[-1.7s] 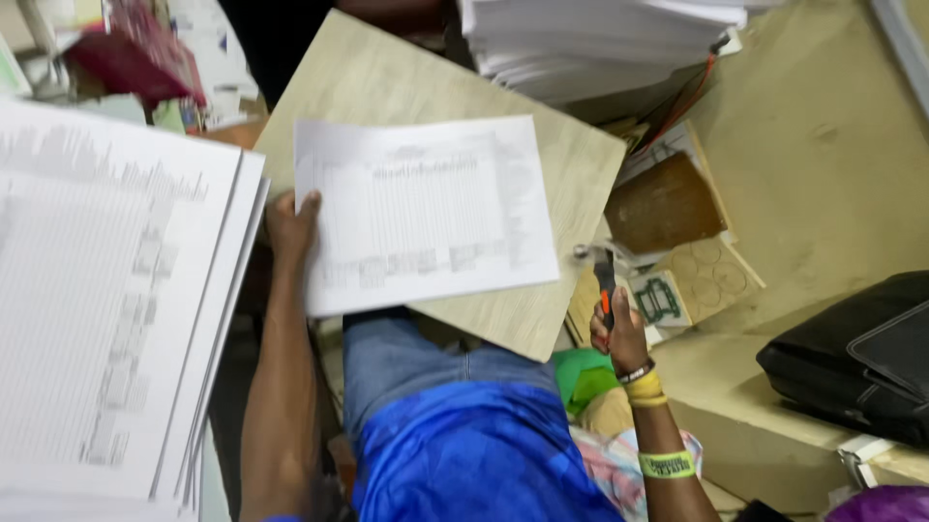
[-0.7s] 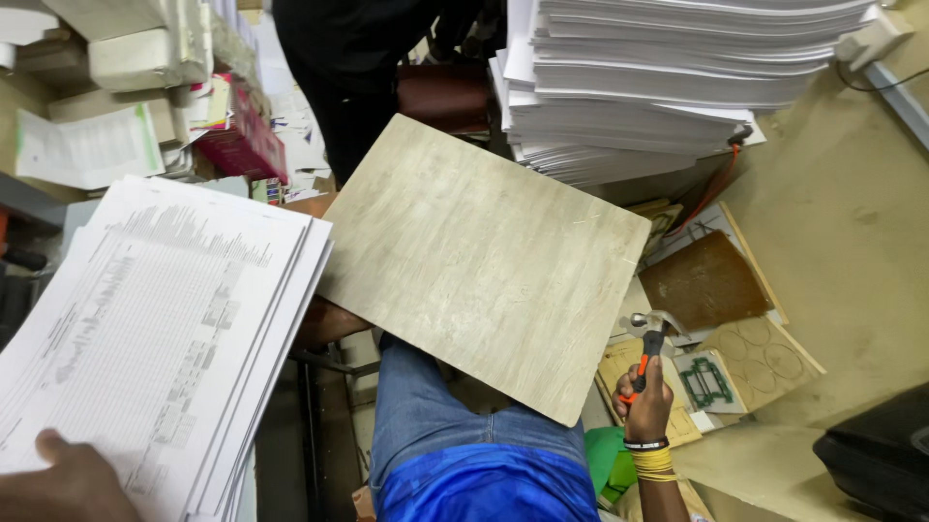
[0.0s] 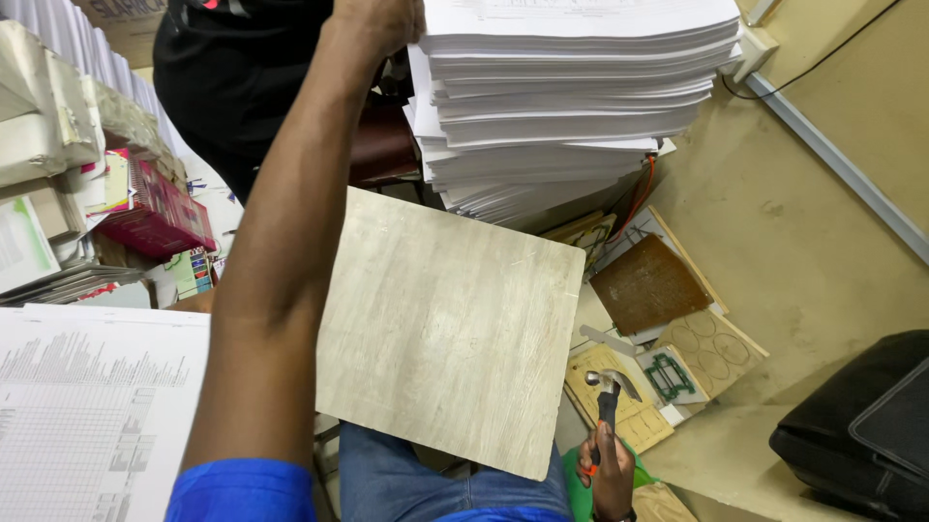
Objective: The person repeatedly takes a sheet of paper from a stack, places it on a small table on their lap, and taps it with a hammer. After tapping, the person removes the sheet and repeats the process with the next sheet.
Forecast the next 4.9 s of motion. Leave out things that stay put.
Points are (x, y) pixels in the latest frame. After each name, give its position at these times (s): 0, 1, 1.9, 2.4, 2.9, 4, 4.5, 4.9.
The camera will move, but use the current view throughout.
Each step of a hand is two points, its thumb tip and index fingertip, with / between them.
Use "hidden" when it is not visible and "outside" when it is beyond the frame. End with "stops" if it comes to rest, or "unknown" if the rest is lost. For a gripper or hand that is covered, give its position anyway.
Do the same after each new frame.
claw hammer with orange and black handle: (607, 412) (617, 411) (605, 412) (608, 406) (559, 391) (587, 309) (578, 245) (586, 243)
printed paper form: (581, 15) (571, 9) (423, 344) (406, 333) (400, 338) (410, 326) stops
left hand: (402, 16)/(407, 35) (464, 34)/(476, 24) (314, 339)/(318, 334) (306, 327)/(307, 322) stops
right hand: (606, 422)/(591, 449) (611, 424)/(598, 452) (595, 436)/(577, 429) (603, 419)/(584, 415) (571, 398)/(571, 422) (575, 323)/(554, 334) (565, 265)/(542, 275) (558, 262)/(537, 264)

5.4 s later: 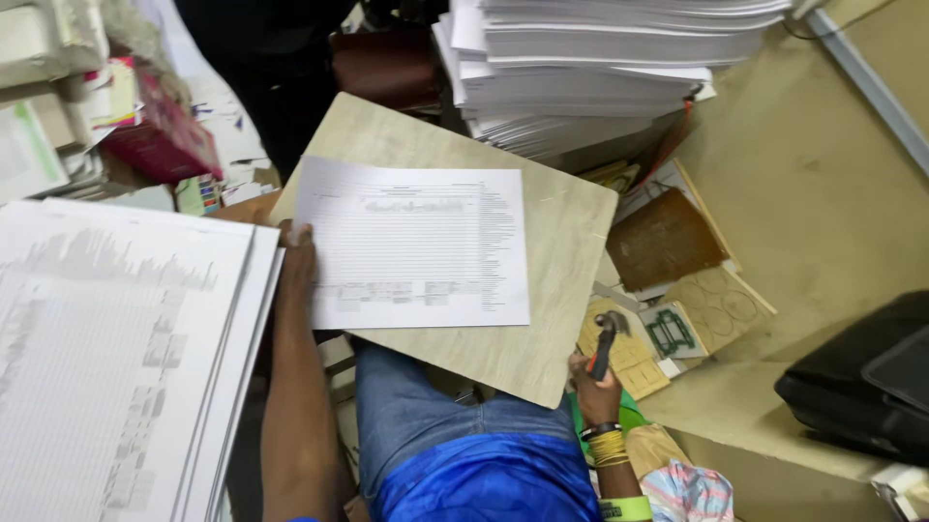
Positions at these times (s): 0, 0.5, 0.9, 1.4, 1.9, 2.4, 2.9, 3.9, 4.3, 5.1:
claw hammer with orange and black handle: (605, 345) (625, 293) (637, 305) (574, 316) (591, 290) (643, 235) (603, 231) (555, 179) (562, 278) (568, 278)
pale wooden board: (443, 249) (442, 261) (439, 265) (434, 274) stops
printed paper form: (414, 246) (402, 282) (418, 269) (419, 261) (422, 259) (421, 265) (419, 272) (420, 258) (425, 290) hidden
left hand: (306, 227)/(287, 226) (307, 322)/(290, 324) (310, 278)/(308, 286) (311, 256)/(311, 258) (315, 255)/(314, 255) (317, 261)/(315, 258) (318, 261)/(315, 258) (319, 262)/(317, 261) (320, 277)/(323, 279) unknown
right hand: (572, 359)/(580, 366) (603, 315)/(618, 323) (609, 319)/(615, 331) (582, 320)/(575, 328) (605, 307)/(579, 327) (652, 255)/(615, 273) (603, 247)/(573, 265) (555, 211)/(548, 210) (570, 278)/(556, 304) (576, 284)/(564, 309)

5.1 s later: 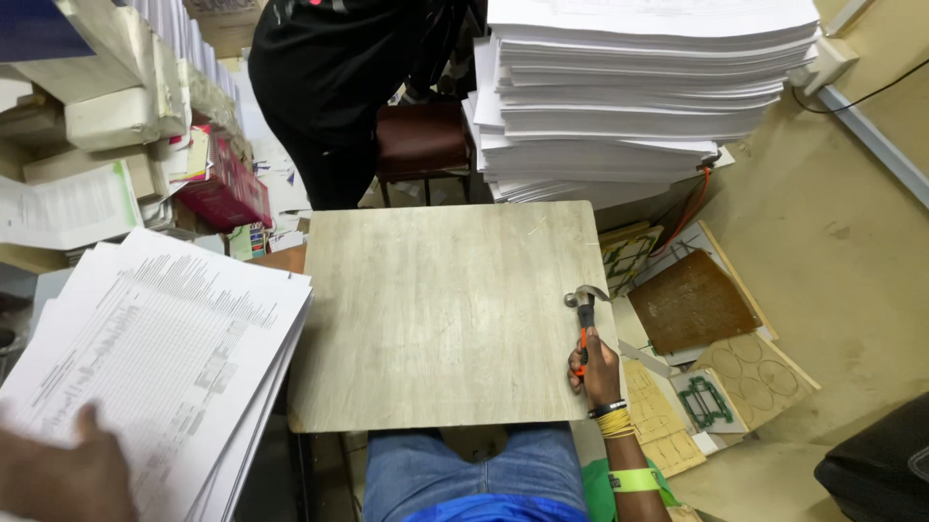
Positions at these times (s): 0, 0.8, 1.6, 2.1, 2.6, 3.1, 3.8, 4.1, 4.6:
claw hammer with orange and black handle: (585, 322) (580, 321) (582, 320) (581, 321) (591, 333) (680, 413) (636, 383) (678, 404) (585, 393)
printed paper form: (650, 15) (650, 15) outside (641, 15) (538, 187) (454, 330) (451, 315) (447, 318) (444, 322)
right hand: (592, 328)/(581, 354) (583, 334)/(575, 360) (583, 334)/(573, 355) (581, 336)/(567, 346) (596, 341)/(583, 366) (671, 431)/(654, 443) (635, 403)/(619, 410) (658, 408)/(628, 408) (594, 412)/(595, 419)

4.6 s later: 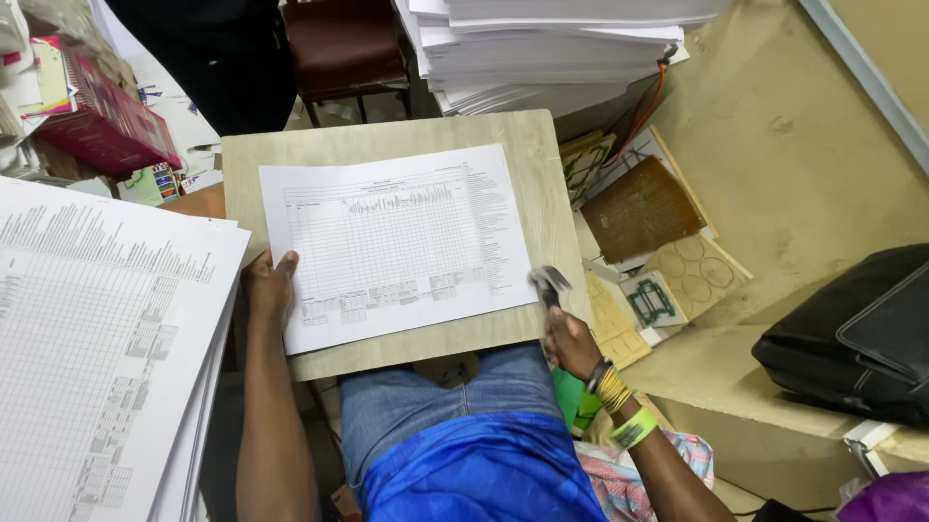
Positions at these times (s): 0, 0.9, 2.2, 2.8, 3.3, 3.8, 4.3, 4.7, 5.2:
claw hammer with orange and black handle: (552, 302) (542, 215) (515, 175) (582, 134) (599, 213) (612, 296) (562, 279) (541, 236) (568, 149)
right hand: (562, 318)/(563, 325) (572, 228)/(553, 254) (523, 172)/(522, 196) (599, 134)/(577, 170) (579, 229)/(567, 242) (608, 311)/(589, 308) (581, 285)/(573, 316) (553, 256)/(549, 258) (581, 177)/(559, 206)

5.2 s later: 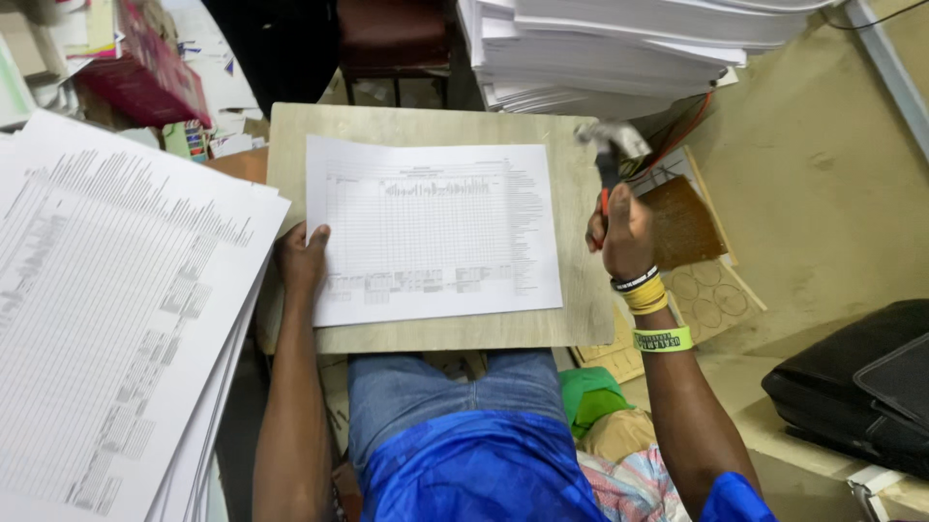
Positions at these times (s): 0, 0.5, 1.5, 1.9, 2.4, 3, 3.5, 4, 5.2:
claw hammer with orange and black handle: (608, 170) (633, 150) (586, 229) (589, 232) (590, 236) (589, 234) (591, 238) (666, 305) (626, 302)
printed paper form: (434, 231) (429, 241) (29, 357) (84, 329) stops
printed paper form: hidden hidden outside outside outside outside outside (430, 274) (426, 257)
left hand: (320, 236)/(316, 229) (322, 232)/(320, 226) outside (85, 309)/(34, 305) outside (581, 30)/outside outside (312, 234)/(302, 244) (318, 238)/(303, 224)
right hand: (618, 199)/(591, 224) (638, 177)/(601, 193) (588, 233)/(577, 261) (590, 238)/(579, 264) (593, 245)/(581, 269) (590, 244)/(578, 268) (594, 244)/(584, 271) (670, 311)/(644, 328) (628, 330)/(598, 334)

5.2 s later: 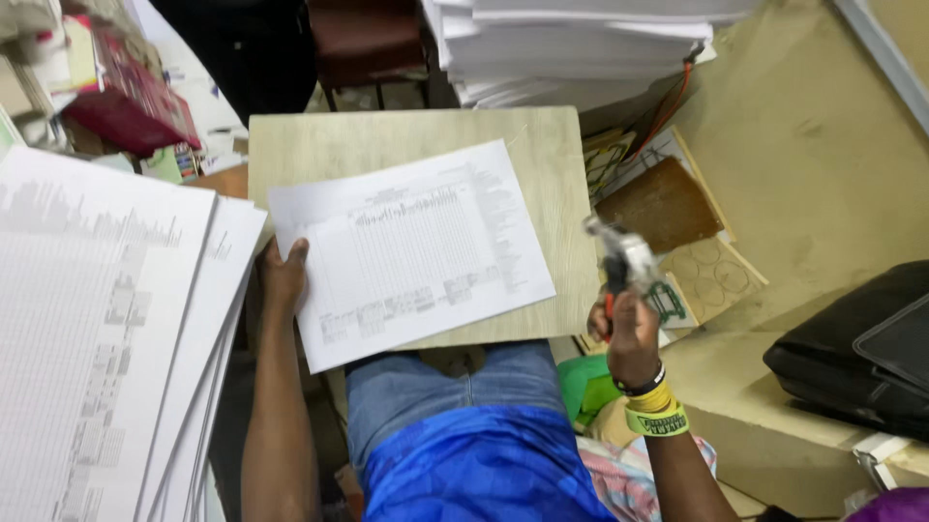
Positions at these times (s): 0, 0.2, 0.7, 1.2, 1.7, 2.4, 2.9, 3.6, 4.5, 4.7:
claw hammer with orange and black handle: (617, 276) (564, 297) (592, 242) (585, 184) (578, 230) (553, 124) (575, 147) (590, 129) (544, 226) (587, 205)
right hand: (622, 304)/(593, 312) (587, 310)/(577, 326) (595, 256)/(586, 280) (580, 217)/(570, 231) (561, 246)/(568, 260) (559, 155)/(541, 182) (553, 163)/(543, 182) (563, 149)/(548, 180) (561, 228)/(560, 250) (598, 228)/(575, 253)

